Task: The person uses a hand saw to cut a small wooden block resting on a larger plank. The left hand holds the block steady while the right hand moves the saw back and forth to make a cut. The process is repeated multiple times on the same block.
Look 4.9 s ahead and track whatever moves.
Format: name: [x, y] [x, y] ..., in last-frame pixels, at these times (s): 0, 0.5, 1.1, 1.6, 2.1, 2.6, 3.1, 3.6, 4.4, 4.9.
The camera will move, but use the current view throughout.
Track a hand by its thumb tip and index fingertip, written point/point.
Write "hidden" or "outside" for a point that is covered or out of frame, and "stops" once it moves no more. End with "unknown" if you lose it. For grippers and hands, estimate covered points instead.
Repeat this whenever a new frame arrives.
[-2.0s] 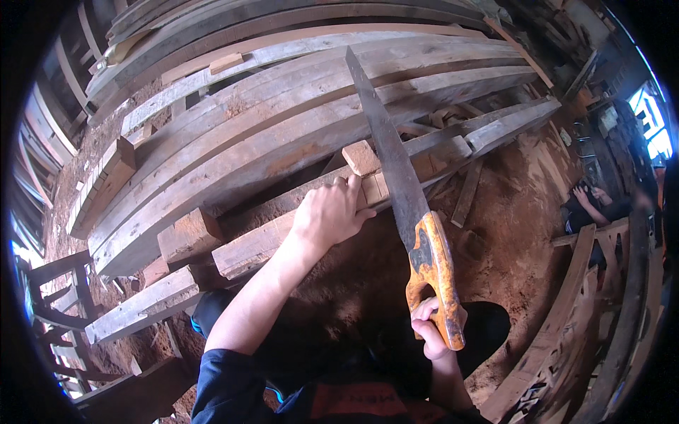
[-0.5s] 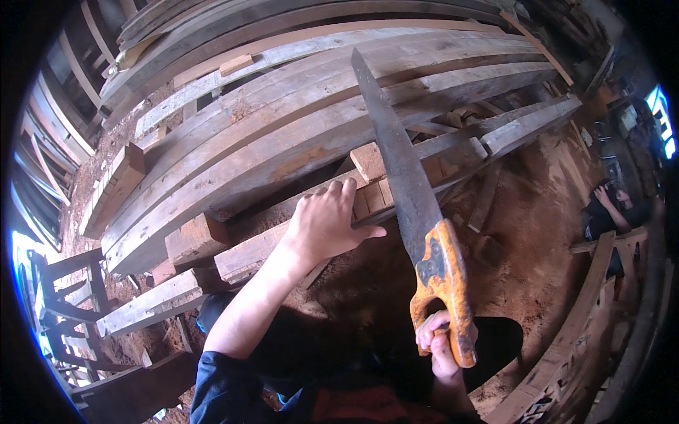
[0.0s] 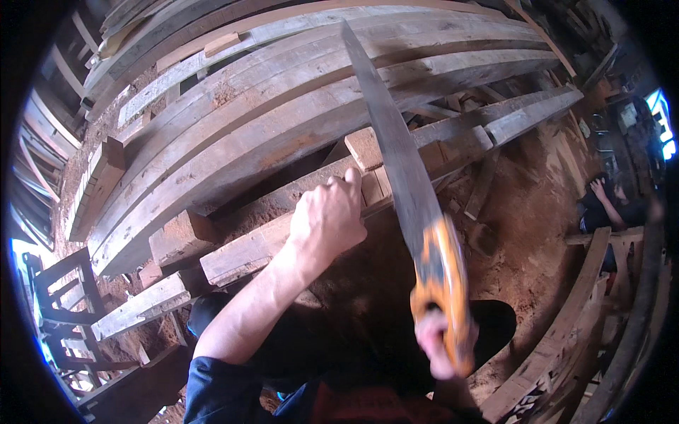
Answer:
hand saw with orange handle: [415, 199] [424, 231] [430, 226] [497, 211] [495, 222] [498, 227] [491, 222] [487, 222] [425, 206] [418, 206]
wooden block with saw notches: [367, 189] [370, 191] [373, 190] [374, 186] [373, 190] [363, 186] [359, 180] [350, 170] [366, 192] [366, 192]
left hand: [357, 217]/[343, 187] [349, 217]/[347, 185] [357, 218]/[349, 186] [366, 220]/[348, 180] [366, 218]/[362, 181] [374, 206]/[347, 180] [374, 212]/[338, 157] [372, 201]/[338, 160] [388, 216]/[343, 179] [385, 220]/[344, 173]
right hand: [419, 342]/[425, 335] [425, 374]/[430, 370] [445, 385]/[443, 375] [482, 358]/[475, 349] [474, 370]/[477, 358] [480, 371]/[475, 360] [474, 364]/[475, 353] [474, 362]/[475, 350] [428, 356]/[433, 349] [423, 347]/[427, 339]

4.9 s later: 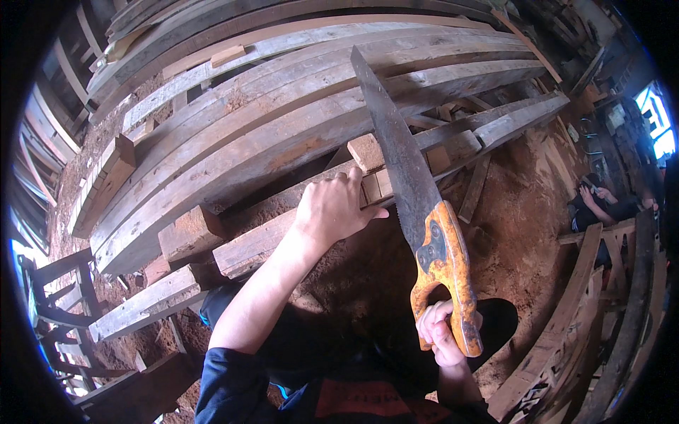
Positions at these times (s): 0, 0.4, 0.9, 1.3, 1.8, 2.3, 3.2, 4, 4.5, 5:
hand saw with orange handle: [416, 197] [415, 195] [414, 212] [411, 207] [414, 213] [423, 203] [421, 196] [418, 196] [414, 200] [414, 191]
left hand: [386, 214]/[348, 174] [368, 216]/[349, 181] [351, 208]/[346, 185] [351, 210]/[346, 183] [358, 217]/[344, 189] [365, 214]/[347, 181] [397, 240]/[360, 149] [380, 223]/[345, 172] [379, 202]/[352, 181] [377, 203]/[354, 182]
right hand: [429, 327]/[432, 321] [428, 325]/[430, 324] [417, 339]/[422, 339] [404, 333]/[415, 331] [416, 353]/[423, 344] [444, 334]/[445, 330] [439, 326]/[438, 323] [434, 328]/[435, 325] [442, 342]/[439, 323] [426, 314]/[434, 311]

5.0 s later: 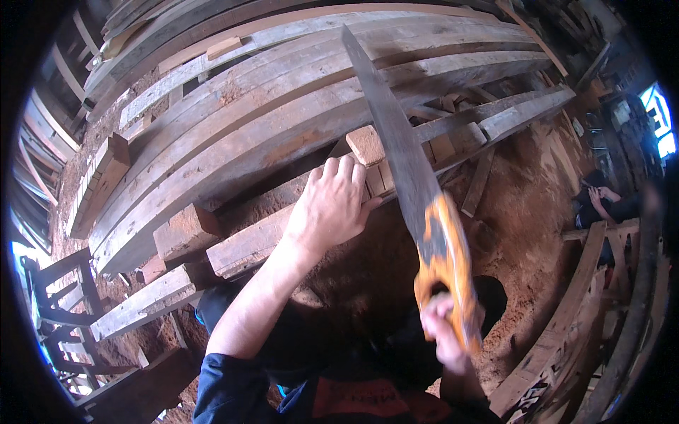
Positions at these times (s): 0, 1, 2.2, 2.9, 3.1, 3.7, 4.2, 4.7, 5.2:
hand saw with orange handle: [416, 187] [425, 210] [413, 170] [402, 159] [428, 217] [432, 225] [427, 226] [434, 217] [432, 224]
wooden block with saw notches: [372, 182] [375, 180] [382, 187] [380, 186] [382, 187] [385, 187] stops
left hand: [377, 199]/[352, 177] [377, 199]/[356, 174] [383, 207]/[363, 183] [378, 205]/[361, 177] [382, 206]/[364, 177] [381, 209]/[368, 176] [380, 202]/[362, 176] [382, 202]/[367, 173] [383, 200]/[366, 172]
right hand: [427, 316]/[434, 313] [425, 340]/[436, 333] [420, 289]/[436, 288] [413, 284]/[425, 283] [424, 356]/[442, 348] [431, 354]/[441, 357] [415, 359]/[427, 356] [433, 353]/[451, 349] [418, 358]/[435, 359]

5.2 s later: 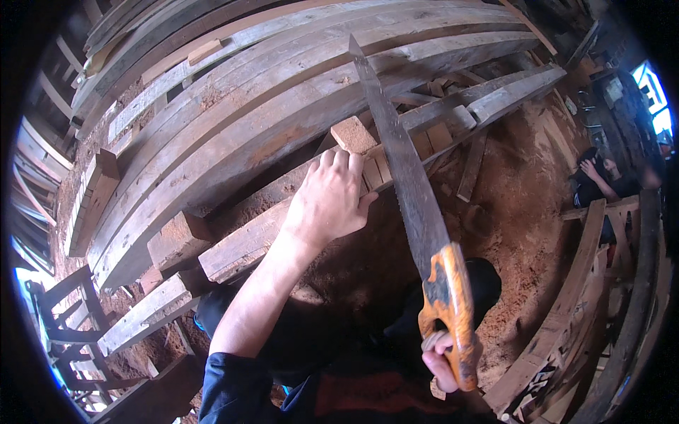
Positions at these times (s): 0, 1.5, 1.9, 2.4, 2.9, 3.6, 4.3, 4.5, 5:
hand saw with orange handle: [421, 212] [440, 135] [439, 137] [439, 136] [445, 145] [442, 144] stops
wooden block with saw notches: [369, 174] [367, 166] [368, 166] [375, 165] [373, 167] [373, 167] [356, 171] stops
left hand: [369, 192]/[350, 165] [378, 194]/[347, 164] [376, 193]/[345, 161] [386, 204]/[361, 168] [372, 259]/[369, 264] [377, 264]/[365, 219] [378, 200]/[336, 148] [377, 198]/[336, 148] [377, 194]/[335, 149]
right hand: [418, 350]/[435, 350] [457, 263]/[467, 256] [449, 262]/[459, 259] [448, 262]/[460, 256] [449, 260]/[458, 256] [447, 261]/[457, 258] [446, 268]/[457, 264] stops

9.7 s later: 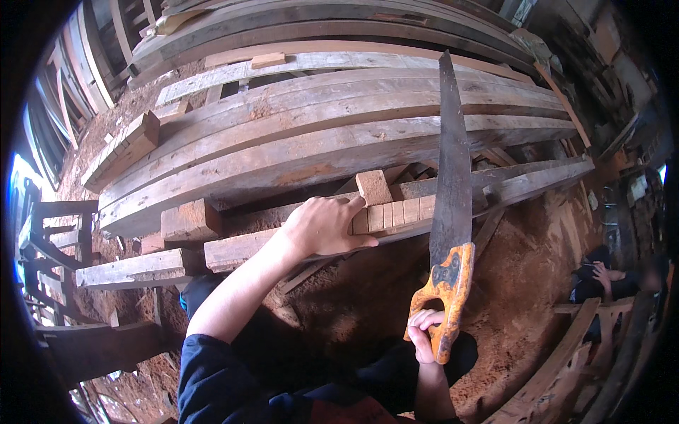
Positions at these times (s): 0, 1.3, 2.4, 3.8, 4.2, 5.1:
hand saw with orange handle: [453, 209] [455, 217] [416, 222] [421, 221] [417, 221] [406, 220]
right hand: [407, 327]/[423, 325] [428, 350]/[446, 340] [400, 360]/[418, 348] [419, 342]/[428, 334] [417, 340]/[425, 333] [403, 342]/[414, 335]

